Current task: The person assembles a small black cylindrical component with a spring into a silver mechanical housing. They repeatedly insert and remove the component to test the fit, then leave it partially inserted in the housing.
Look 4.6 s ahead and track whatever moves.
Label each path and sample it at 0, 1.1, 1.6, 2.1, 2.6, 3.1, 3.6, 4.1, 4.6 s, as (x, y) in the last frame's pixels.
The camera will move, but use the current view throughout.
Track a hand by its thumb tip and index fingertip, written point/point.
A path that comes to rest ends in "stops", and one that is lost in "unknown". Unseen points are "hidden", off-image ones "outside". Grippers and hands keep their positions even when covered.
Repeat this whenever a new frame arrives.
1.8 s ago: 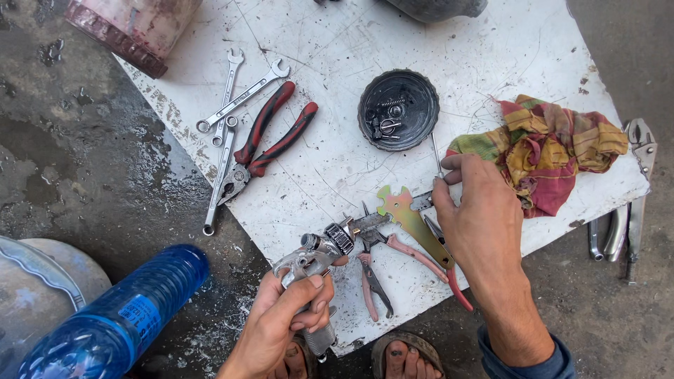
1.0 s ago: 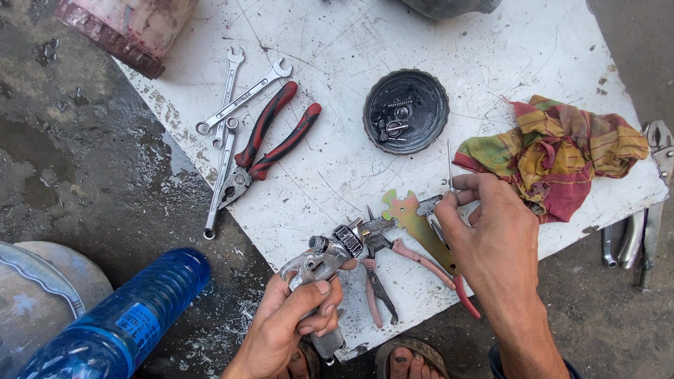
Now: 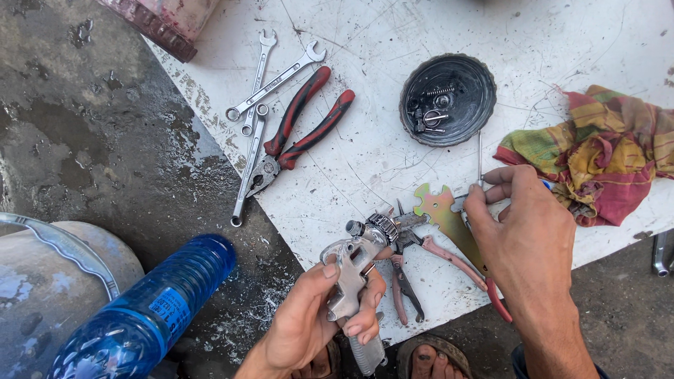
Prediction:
silver spray gun body: (353, 274) (359, 270) (357, 268) (346, 261) (347, 258) (348, 240) (369, 249) (368, 253) (371, 263)
left hand: (345, 276)/(387, 260) (332, 261)/(390, 250) (333, 263)/(380, 294) (311, 241)/(385, 241) (326, 250)/(378, 237) (352, 241)/(372, 245) (383, 273)/(384, 235) (396, 291)/(371, 236) (432, 363)/(351, 241)
right hand: (473, 191)/(489, 186) (468, 189)/(486, 183) (451, 136)/(451, 117) (430, 136)/(409, 116) (436, 132)/(428, 114) (444, 128)/(434, 119) (408, 115)/(413, 99) (431, 129)/(424, 117) (430, 304)/(424, 285)

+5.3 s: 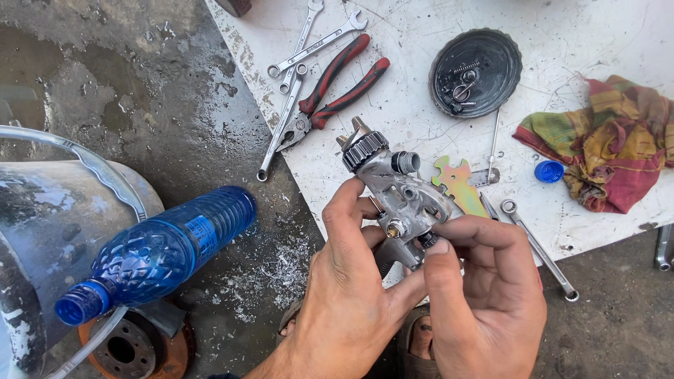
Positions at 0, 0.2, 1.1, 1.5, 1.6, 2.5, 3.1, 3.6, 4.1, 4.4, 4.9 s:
silver spray gun body: (398, 204) (395, 201) (389, 199) (390, 199) (389, 198) (377, 170) (386, 173) (389, 180) (397, 178) stops
short black knurled cap: (428, 240) (426, 231) (417, 228) (418, 227) (417, 225) (445, 203) (438, 183) (445, 195) (440, 202) (444, 210) (423, 200)
left hand: (441, 261)/(366, 179) (439, 258)/(369, 182) (439, 258)/(363, 177) (440, 255)/(365, 179) (440, 256)/(366, 179) (402, 204)/(354, 154) (418, 196)/(374, 166) (424, 209)/(382, 173) (435, 229)/(373, 160) (437, 235)/(375, 161) (438, 236)/(372, 157)
right hand: (442, 244)/(445, 231) (441, 241)/(445, 225) (411, 239)/(431, 222) (413, 238)/(433, 221) (412, 237)/(431, 222) (439, 214)/(453, 193) (439, 194)/(443, 173) (444, 207)/(443, 184) (438, 214)/(451, 188) (437, 223)/(461, 205) (417, 213)/(435, 191)

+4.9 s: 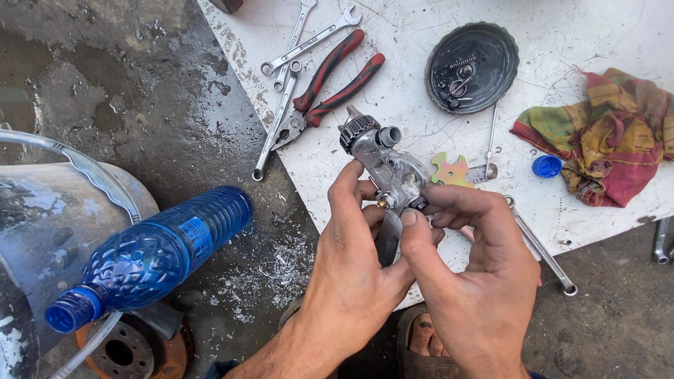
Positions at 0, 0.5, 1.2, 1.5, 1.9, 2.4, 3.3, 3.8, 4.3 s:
silver spray gun body: (392, 183) (379, 173) (378, 159) (380, 160) (383, 162) (389, 163) (395, 240) stops
short black knurled cap: (418, 203) (461, 173) (500, 121) hidden hidden hidden (457, 312) (470, 345) (455, 346)
black threaded cylindrical valve: (453, 103) (453, 103) (456, 98) (471, 156) (472, 172) (491, 228) (433, 303) (433, 371) (434, 357)
left hand: (433, 240)/(366, 160) (418, 218)/(362, 156) (407, 192)/(358, 143) (407, 190)/(361, 142) (409, 188)/(367, 140) (405, 195)/(370, 146) (431, 361)/(450, 334) outside/(442, 352) (430, 375)/(447, 338)
right hand: (412, 217)/(430, 193) (453, 182)/(459, 162) (456, 106)/(464, 106) (478, 159)/(460, 143) (482, 179)/(460, 160) (492, 242)/(463, 212) (468, 339)/(438, 290) (468, 373)/(471, 299) (454, 375)/(471, 325)

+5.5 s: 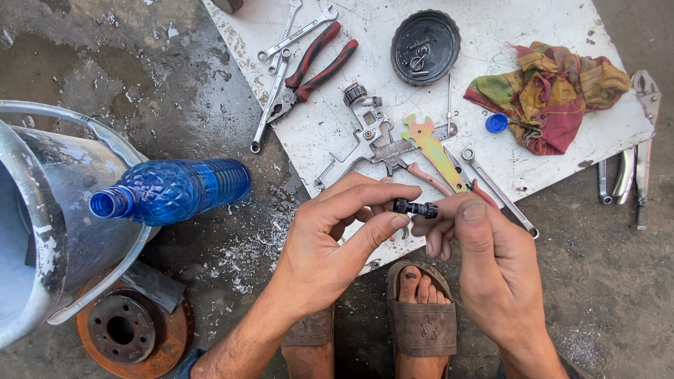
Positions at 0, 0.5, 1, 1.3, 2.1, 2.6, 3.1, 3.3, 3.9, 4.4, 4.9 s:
short black knurled cap: (431, 211) (430, 214) (431, 217) (429, 219) (402, 221) (408, 217) (408, 223) (414, 215) (420, 212) (397, 195) (380, 187)
black threaded cylindrical valve: (408, 206) (408, 208) (410, 210) (410, 211) (391, 220) (388, 215) (394, 221) (402, 214) (406, 204) (415, 202) (420, 202)
left hand: (400, 220)/(414, 193) (403, 221)/(417, 194) (404, 222)/(418, 196) (404, 222)/(419, 198) (382, 204)/(358, 238) (391, 225)/(382, 219) (385, 200)/(369, 278) (389, 202)/(376, 242) (401, 211)/(405, 198) (397, 206)/(403, 188) (382, 198)/(376, 179)
right hand: (467, 210)/(436, 234) (435, 223)/(425, 227) (439, 219)/(427, 236) (459, 208)/(433, 252) (398, 233)/(398, 213) (405, 231)/(409, 207) (405, 236)/(407, 215) (408, 230)/(410, 207) (411, 221)/(418, 185) (411, 219)/(420, 202) (420, 218)/(432, 193)

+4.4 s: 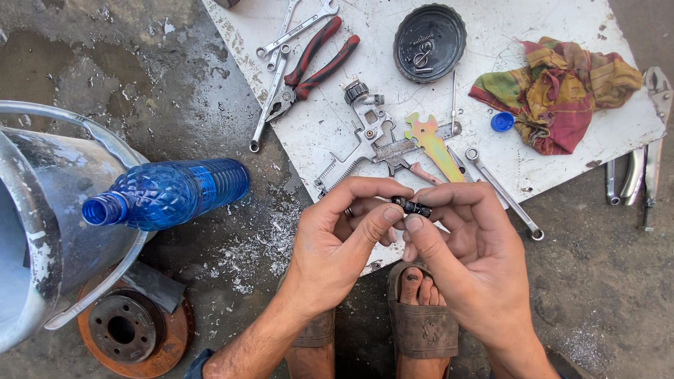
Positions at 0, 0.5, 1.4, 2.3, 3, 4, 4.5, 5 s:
short black knurled cap: (399, 201) (381, 193) hidden hidden hidden hidden hidden (378, 184)
black threaded cylindrical valve: (417, 208) (423, 208) (415, 215) hidden (486, 311) (493, 298) (414, 214) (418, 202)
left hand: (399, 213)/(405, 194) (383, 205)/(377, 184) (395, 217)/(407, 206) (384, 216)/(392, 211) (382, 219)/(392, 216) (388, 225)/(398, 223) (400, 230)/(425, 207) (380, 197)/(379, 176)
right hand: (413, 226)/(423, 208) (423, 224)/(435, 198) (414, 228)/(422, 204) (475, 309)/(497, 318) (479, 319)/(503, 324) (488, 303)/(505, 315) (417, 224)/(398, 227) (432, 215)/(412, 194)

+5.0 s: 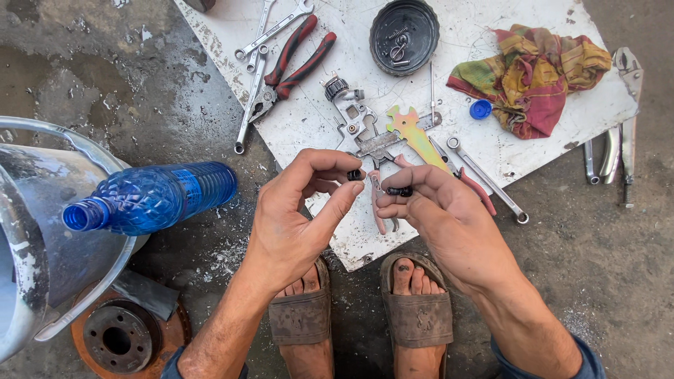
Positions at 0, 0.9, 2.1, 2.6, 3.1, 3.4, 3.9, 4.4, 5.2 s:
silver spray gun body: (352, 124) (352, 124) (352, 124) (352, 124) (352, 124) (352, 124) (352, 124) (352, 124) (352, 139)
short black knurled cap: (355, 175) hidden (394, 200) (400, 200) (401, 208) (403, 219) (409, 219) (414, 219) (417, 182)
black threaded cylindrical valve: (399, 192) (381, 197) (377, 196) (380, 196) (383, 201) (389, 216) (400, 231) (405, 213) (405, 173)
left hand: (357, 187)/(356, 166) (373, 206)/(378, 185) (372, 205)/(379, 185) (373, 205)/(382, 186) (377, 208)/(386, 191) (387, 223)/(395, 202) (405, 245)/(408, 219) (353, 185)/(353, 162) (359, 169)/(353, 167)
right hand: (413, 204)/(393, 184) (411, 194)/(404, 194) (394, 215)/(394, 190) (395, 213)/(397, 198) (411, 200)/(400, 231) (413, 203)/(408, 245) (417, 224)/(369, 208) (428, 215)/(403, 204) (406, 196)/(420, 183)

